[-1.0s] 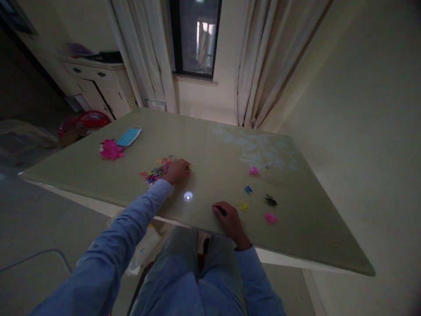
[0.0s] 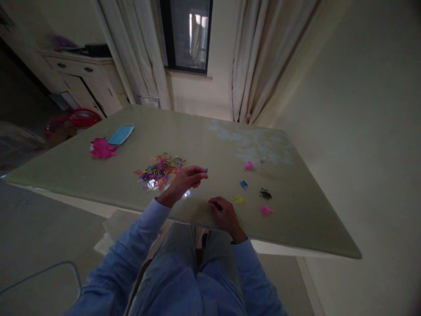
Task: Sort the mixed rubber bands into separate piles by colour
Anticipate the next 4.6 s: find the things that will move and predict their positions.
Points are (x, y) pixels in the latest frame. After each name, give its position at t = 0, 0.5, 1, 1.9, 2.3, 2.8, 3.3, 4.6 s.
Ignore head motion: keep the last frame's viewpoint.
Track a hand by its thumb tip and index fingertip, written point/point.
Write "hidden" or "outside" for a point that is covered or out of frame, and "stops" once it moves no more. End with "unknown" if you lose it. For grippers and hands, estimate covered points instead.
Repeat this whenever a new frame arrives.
blue rubber band: (206, 171) (233, 177) (245, 182) hidden hidden hidden hidden hidden
left hand: (206, 175)/(205, 173) (233, 178)/(233, 179) (243, 181)/(245, 182) (191, 190)/(194, 189) (190, 196)/(193, 196) stops
right hand: (211, 203)/(208, 203) (211, 204)/(207, 204) (212, 205)/(207, 204) (210, 202)/(208, 203) (191, 175)/(188, 172) (183, 161)/(181, 163) (180, 166)/(180, 166) (178, 164)/(178, 166)

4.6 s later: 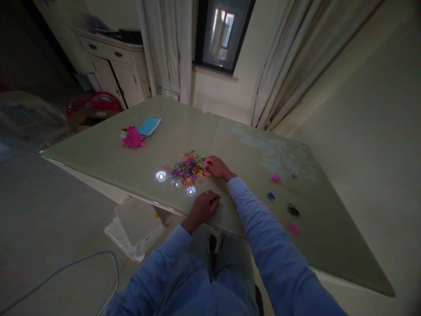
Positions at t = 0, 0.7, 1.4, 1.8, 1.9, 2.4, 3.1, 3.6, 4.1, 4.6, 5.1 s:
blue rubber band: hidden hidden hidden hidden hidden (248, 184) (274, 195) hidden hidden hidden hidden
left hand: (218, 200)/(221, 199) (217, 199)/(220, 199) (217, 199)/(221, 200) (217, 200)/(220, 199) (218, 199)/(220, 199) (218, 199)/(220, 199) (218, 198)/(219, 198) (218, 198)/(219, 198) (202, 166)/(205, 167) (206, 165)/(204, 169) (203, 163)/(203, 164)
right hand: (205, 164)/(204, 167) (206, 166)/(204, 166) (203, 165)/(202, 167) (205, 163)/(204, 162) (208, 160)/(206, 160) (243, 188)/(238, 190) (278, 196)/(275, 197) (253, 209)/(250, 207) (242, 212)/(237, 210) stops

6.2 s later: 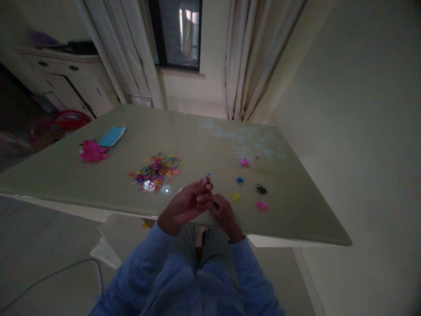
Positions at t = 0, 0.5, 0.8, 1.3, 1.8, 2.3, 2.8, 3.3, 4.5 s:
blue rubber band: (209, 176) (240, 179) hidden hidden hidden hidden hidden hidden hidden
blue rubber band: hidden hidden hidden hidden hidden hidden hidden (177, 163) (242, 180)
left hand: (208, 182)/(209, 183) (239, 178)/(239, 179) (238, 178)/(238, 180) (208, 185)/(209, 186) (185, 199)/(189, 199) (184, 198)/(187, 199) stops
right hand: (209, 202)/(206, 202) (210, 205)/(205, 202) (210, 206)/(205, 204) (209, 204)/(205, 203) (187, 174)/(184, 171) (175, 168)/(174, 169) (176, 168)/(175, 170) (177, 165)/(178, 165) (244, 181)/(243, 183)

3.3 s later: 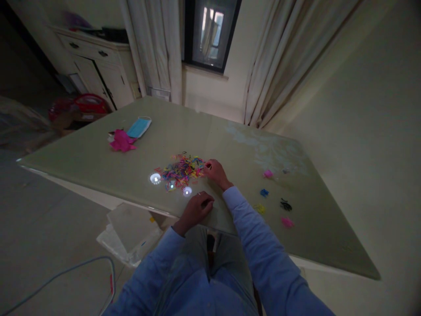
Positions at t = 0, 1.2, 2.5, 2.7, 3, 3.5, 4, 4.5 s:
blue rubber band: (205, 165) (267, 192) hidden hidden hidden hidden hidden hidden
left hand: (212, 202)/(213, 203) (212, 201)/(212, 202) (161, 183)/(162, 182) (161, 185)/(165, 183) (164, 186)/(167, 187) (158, 179)/(160, 181) (166, 174)/(163, 179) (222, 184)/(218, 189)
right hand: (204, 167)/(205, 168) (270, 194)/(267, 196) (239, 212)/(235, 211) stops

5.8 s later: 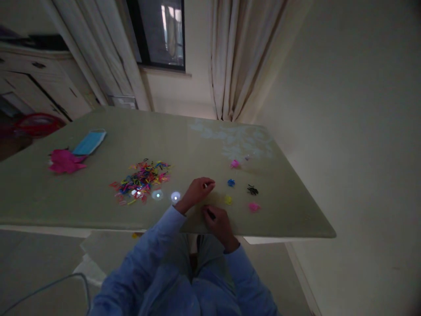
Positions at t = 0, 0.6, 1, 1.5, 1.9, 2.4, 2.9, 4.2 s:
blue rubber band: hidden hidden hidden hidden (166, 162) (182, 188) (213, 187) hidden
left hand: (214, 185)/(215, 184) (172, 204)/(177, 203) (171, 204)/(176, 203) (171, 204)/(177, 203) (171, 203)/(176, 203) (171, 204)/(175, 203) (171, 203)/(175, 202) (171, 199)/(174, 199)
right hand: (204, 211)/(199, 210) (175, 179)/(175, 178) (167, 167)/(165, 167) (165, 166)/(164, 166) (165, 163)/(167, 165) (184, 189)/(185, 191) (217, 189)/(216, 190) (194, 205)/(191, 204)

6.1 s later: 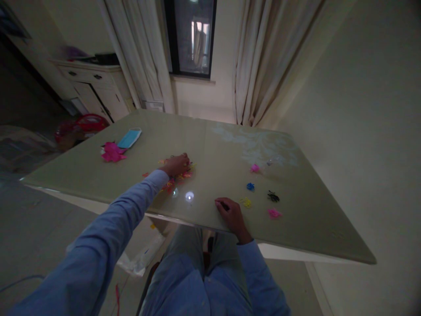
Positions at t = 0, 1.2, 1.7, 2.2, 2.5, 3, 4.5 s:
blue rubber band: hidden hidden (204, 170) (239, 187) (249, 187) (251, 184) hidden
left hand: (188, 167)/(188, 166) (189, 162)/(188, 163) (205, 166)/(203, 169) (239, 185)/(239, 182) (250, 186)/(247, 183) (250, 184)/(251, 183) (201, 201)/(204, 201)
right hand: (217, 202)/(214, 202) (217, 202)/(214, 202) (217, 203)/(213, 202) (218, 203)/(214, 205) (216, 204)/(213, 204) (217, 206)/(214, 207) (195, 177)/(193, 174)

